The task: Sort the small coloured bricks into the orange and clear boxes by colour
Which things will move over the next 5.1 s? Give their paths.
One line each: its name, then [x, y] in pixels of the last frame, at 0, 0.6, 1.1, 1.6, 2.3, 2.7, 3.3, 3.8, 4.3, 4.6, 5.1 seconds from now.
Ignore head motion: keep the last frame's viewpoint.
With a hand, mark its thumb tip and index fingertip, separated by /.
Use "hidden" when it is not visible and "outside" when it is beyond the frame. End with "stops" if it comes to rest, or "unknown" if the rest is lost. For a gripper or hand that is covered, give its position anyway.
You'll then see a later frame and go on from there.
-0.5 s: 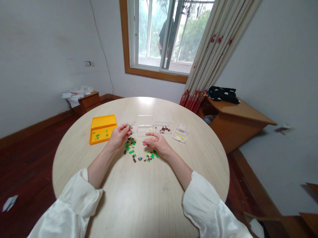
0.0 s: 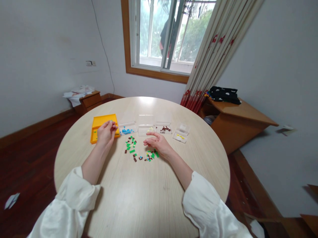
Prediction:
left hand: [113, 121]/[112, 122] [104, 125]/[102, 124] [104, 123]/[101, 126] [137, 139]/[135, 140] [137, 144]/[135, 144] [135, 145]/[135, 143] [135, 144]/[136, 143] [136, 144]/[137, 145] stops
right hand: [146, 140]/[147, 135] [145, 140]/[146, 137] [145, 141]/[146, 138] [146, 141]/[146, 139] [145, 141]/[146, 140] [145, 142]/[146, 140] [146, 142]/[146, 140] [145, 142]/[145, 140] [145, 142]/[145, 140] [146, 143]/[144, 142] [145, 145]/[143, 145]

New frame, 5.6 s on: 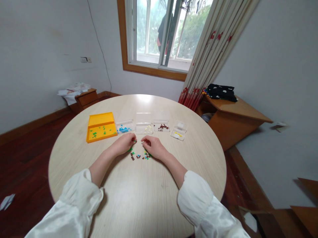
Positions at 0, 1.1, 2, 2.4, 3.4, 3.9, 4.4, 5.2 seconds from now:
small green brick: hidden [141, 139] [143, 137] [143, 137] [112, 121] hidden hidden hidden
long green brick: [130, 150] [130, 150] [130, 150] [130, 150] [130, 150] [130, 150] [131, 150] [139, 147]
left hand: [133, 141]/[135, 143] [142, 140]/[142, 137] [144, 138]/[143, 136] [144, 139]/[144, 137] [113, 121]/[112, 120] [102, 124]/[102, 124] [103, 127]/[103, 125] [108, 125]/[109, 123]
right hand: [143, 144]/[140, 144] [142, 139]/[142, 139] [142, 138]/[145, 136] [142, 138]/[145, 137] [145, 137]/[147, 133] [132, 156]/[128, 154] [132, 155]/[130, 157] [141, 148]/[138, 149]

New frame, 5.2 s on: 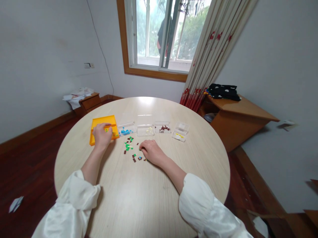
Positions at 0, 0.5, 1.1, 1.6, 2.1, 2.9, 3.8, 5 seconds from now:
long green brick: [140, 149] [142, 143] [116, 125] hidden hidden hidden hidden hidden
small square green brick: [134, 155] [134, 155] [134, 155] [133, 155] [138, 145] [141, 138] hidden hidden
left hand: [110, 127]/[111, 125] [141, 142]/[140, 142] [117, 126]/[117, 126] [106, 128]/[109, 126] [123, 128]/[124, 127] [139, 137]/[140, 137] [111, 132]/[113, 131] [120, 128]/[122, 127]
right hand: [143, 149]/[139, 150] [145, 144]/[141, 143] [139, 149]/[135, 151] [136, 156]/[133, 158] [139, 147]/[138, 148] [145, 139]/[141, 140] [159, 145]/[154, 144] [159, 146]/[155, 147]

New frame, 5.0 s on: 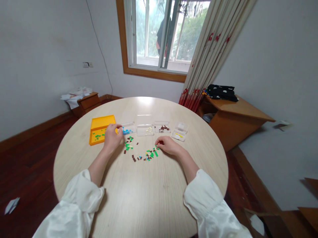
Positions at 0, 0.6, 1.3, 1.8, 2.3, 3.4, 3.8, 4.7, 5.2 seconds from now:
small green brick: [157, 146] [154, 144] [146, 140] [146, 139] [146, 140] hidden hidden hidden hidden
left hand: [120, 129]/[122, 128] [125, 129]/[126, 129] [147, 140]/[146, 145] [147, 140]/[145, 144] [147, 141]/[146, 145] [105, 124]/[105, 124] [104, 125]/[103, 123] [132, 139]/[130, 140] [132, 139]/[131, 141]
right hand: [158, 146]/[155, 147] [155, 144]/[153, 145] [148, 140]/[146, 142] [146, 141]/[144, 142] [145, 141]/[144, 142] [146, 142]/[145, 139] stops

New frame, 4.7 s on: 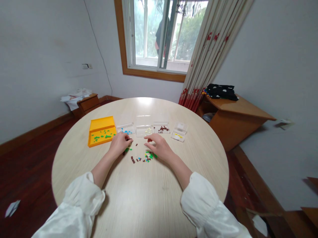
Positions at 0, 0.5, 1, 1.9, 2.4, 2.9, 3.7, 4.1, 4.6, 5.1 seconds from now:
long green plate brick: hidden hidden hidden [155, 154] [155, 154] [154, 153] [151, 150] [147, 145] [145, 143] [116, 126]
left hand: [131, 140]/[129, 141] [131, 140]/[130, 142] [135, 137]/[135, 137] [108, 124]/[107, 132] [104, 127]/[105, 129] unknown
right hand: [145, 144]/[143, 140] [145, 144]/[144, 140] [145, 143]/[144, 140] [155, 150]/[153, 151] [156, 160]/[157, 155] [158, 155]/[156, 155] [156, 151]/[155, 154] [150, 146]/[150, 149] [150, 146]/[149, 148] [154, 149]/[152, 151]

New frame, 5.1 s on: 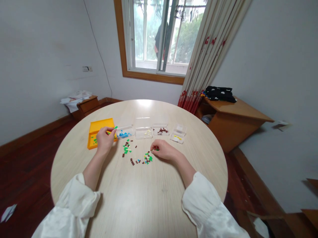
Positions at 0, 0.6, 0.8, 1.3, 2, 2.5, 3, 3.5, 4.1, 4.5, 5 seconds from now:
bright green brick: [128, 140] [128, 140] [128, 140] [128, 140] [128, 140] hidden hidden hidden [140, 143] [142, 144] [144, 144]
left hand: [115, 129]/[114, 131] [108, 130]/[108, 131] [106, 131]/[107, 131] [105, 131]/[106, 130] [116, 131]/[117, 130] [130, 140]/[127, 142] [127, 141]/[128, 143] [135, 139]/[137, 137] [141, 144]/[140, 144] [143, 145]/[143, 144] [145, 146]/[143, 145]
right hand: [154, 151]/[151, 153] [154, 150]/[151, 151] [154, 149]/[151, 150] [154, 148]/[151, 147] [153, 146]/[151, 146] [151, 147]/[150, 147] [150, 145]/[150, 147] [151, 143]/[149, 143] [149, 144]/[147, 144] [147, 144]/[146, 144] [146, 144]/[145, 144]

